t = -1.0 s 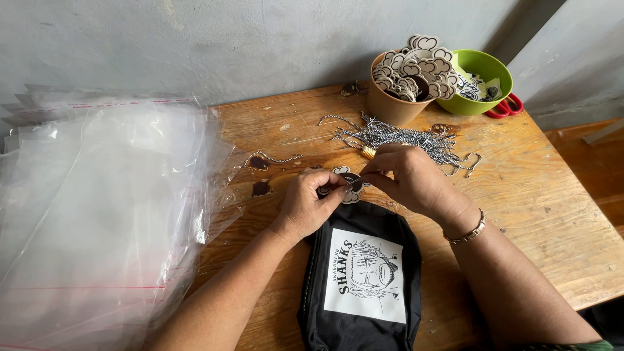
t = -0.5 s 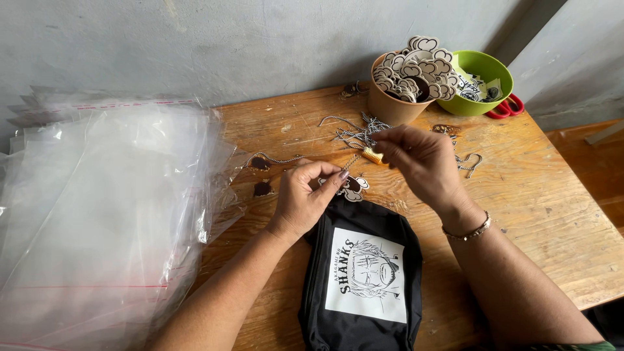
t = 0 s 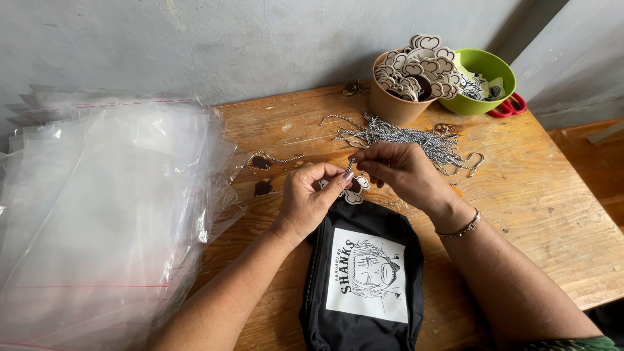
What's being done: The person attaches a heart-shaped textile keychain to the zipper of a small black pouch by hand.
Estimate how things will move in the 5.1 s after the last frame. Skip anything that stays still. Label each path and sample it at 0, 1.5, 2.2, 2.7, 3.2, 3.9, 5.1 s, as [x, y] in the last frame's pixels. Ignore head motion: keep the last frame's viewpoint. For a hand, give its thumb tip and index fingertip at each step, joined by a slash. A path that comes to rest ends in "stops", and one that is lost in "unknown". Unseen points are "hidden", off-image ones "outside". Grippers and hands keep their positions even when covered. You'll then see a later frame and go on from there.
heart-shaped keychain tag with cord: [353, 188] [354, 186] [347, 190] [346, 188] [347, 191] [342, 173] [339, 171]
left hand: [352, 174]/[351, 175] [351, 189]/[349, 182] [347, 181]/[349, 175] [346, 192]/[348, 185] [343, 193]/[342, 189] [342, 182]/[346, 187] [342, 180]/[341, 185]
right hand: [363, 166]/[353, 162] [365, 169]/[366, 168] [356, 187]/[359, 187] [344, 184]/[344, 182] [342, 186]/[343, 181] [347, 189]/[352, 195] [345, 183]/[348, 191]

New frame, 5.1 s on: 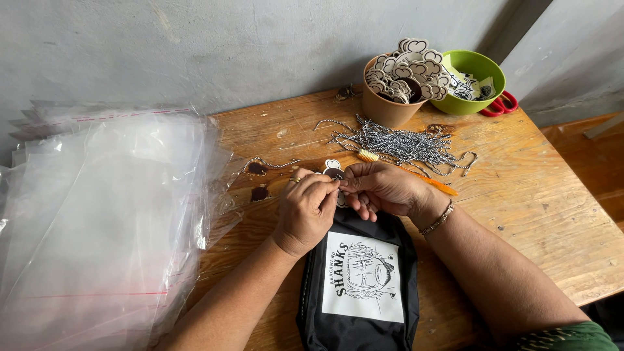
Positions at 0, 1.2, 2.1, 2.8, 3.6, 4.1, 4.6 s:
heart-shaped keychain tag with cord: [334, 175] [337, 191] [336, 190] [341, 191] [344, 186] [336, 184] [331, 185]
left hand: [337, 182]/[336, 188] [338, 187]/[342, 183] [336, 186]/[338, 179] [340, 192]/[342, 184] [328, 186]/[330, 182] [328, 202]/[305, 202] [335, 214]/[320, 192]
right hand: [341, 185]/[344, 194] [339, 186]/[343, 183] [335, 189]/[344, 189] [346, 183]/[345, 180] [349, 226]/[351, 184] [349, 230]/[357, 195] [336, 205]/[334, 171]

